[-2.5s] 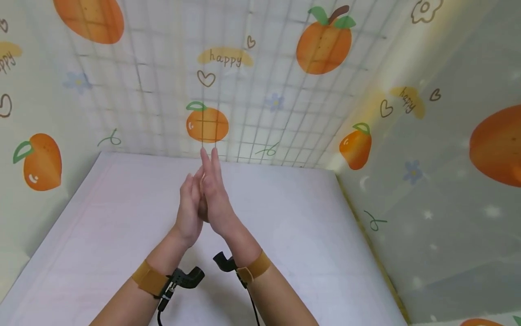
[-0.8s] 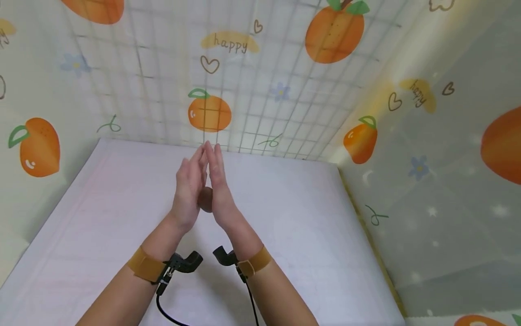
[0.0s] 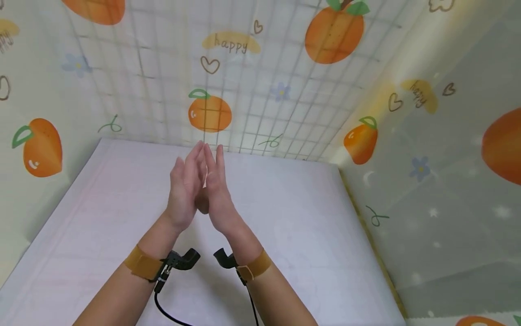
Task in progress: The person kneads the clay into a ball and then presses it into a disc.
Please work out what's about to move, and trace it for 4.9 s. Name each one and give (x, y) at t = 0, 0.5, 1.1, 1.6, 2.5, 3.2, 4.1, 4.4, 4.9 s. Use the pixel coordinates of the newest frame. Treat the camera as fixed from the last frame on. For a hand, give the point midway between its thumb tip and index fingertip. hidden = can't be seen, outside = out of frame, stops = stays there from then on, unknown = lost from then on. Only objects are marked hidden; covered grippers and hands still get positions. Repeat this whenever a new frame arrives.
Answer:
left hand: (213, 149) (218, 155) (218, 159) (209, 152) (212, 157) (223, 161) (222, 155) (221, 162) (209, 153)

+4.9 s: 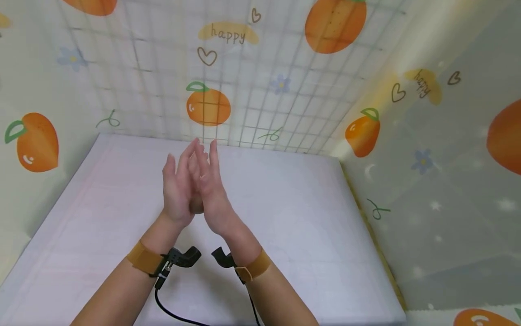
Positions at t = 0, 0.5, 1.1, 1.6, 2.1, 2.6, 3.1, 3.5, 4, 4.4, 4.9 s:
right hand: (221, 156) (209, 156) (217, 152) (208, 153) (220, 153) (220, 144) (222, 150) (208, 156) (218, 148) (214, 156) (220, 146)

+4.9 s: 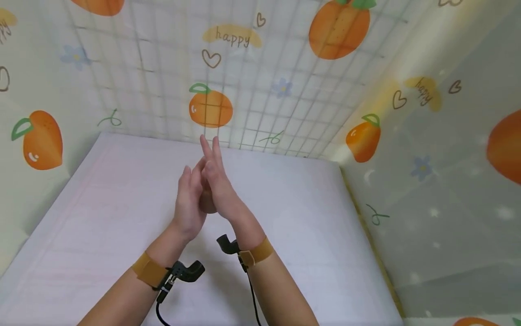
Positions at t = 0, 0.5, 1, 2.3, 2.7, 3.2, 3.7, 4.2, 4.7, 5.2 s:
brown clay ball: (208, 202) (196, 208) (204, 200) (204, 201) (203, 204) (208, 197) (204, 200) (211, 196) (203, 203) (211, 196)
right hand: (223, 147) (214, 162) (222, 148) (225, 154) (221, 155) (229, 149) (220, 148) (234, 149) (221, 152) (232, 143)

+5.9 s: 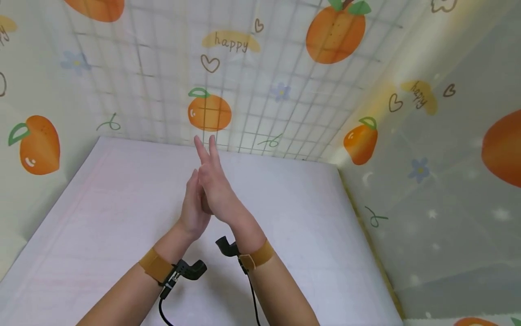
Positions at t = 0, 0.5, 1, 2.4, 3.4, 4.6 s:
left hand: (227, 173) (205, 151) (223, 171) (214, 151) (216, 154) (226, 163)
right hand: (218, 150) (216, 158) (209, 155) (222, 155) (216, 163) (212, 155)

